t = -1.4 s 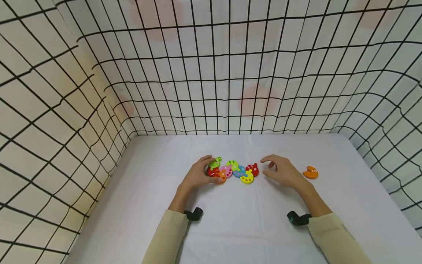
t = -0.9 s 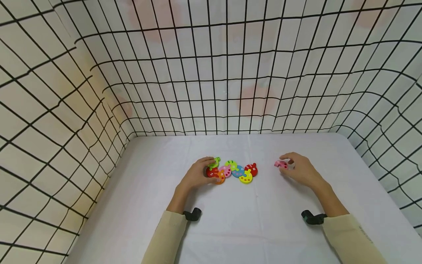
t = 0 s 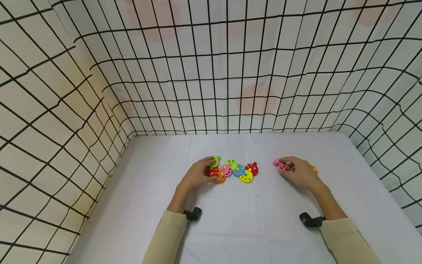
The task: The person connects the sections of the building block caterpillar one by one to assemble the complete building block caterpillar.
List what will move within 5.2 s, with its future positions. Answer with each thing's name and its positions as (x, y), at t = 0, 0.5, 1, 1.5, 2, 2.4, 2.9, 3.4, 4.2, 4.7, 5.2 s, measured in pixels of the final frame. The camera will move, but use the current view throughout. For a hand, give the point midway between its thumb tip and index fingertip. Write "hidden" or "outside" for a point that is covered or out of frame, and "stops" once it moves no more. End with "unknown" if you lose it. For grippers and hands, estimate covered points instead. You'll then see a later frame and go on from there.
pink spotted caterpillar block: (281, 166) (274, 163) (265, 160) (257, 161) stops
orange caterpillar tail block: (314, 171) (314, 171) (314, 171) (314, 171) (314, 171) (314, 171) (314, 171) (310, 170) (301, 169) (285, 167) (269, 168)
right hand: (282, 166) (275, 164) (266, 161) (259, 162) (259, 164) (266, 162) (301, 164) (310, 170) (302, 169) (286, 167) (270, 168)

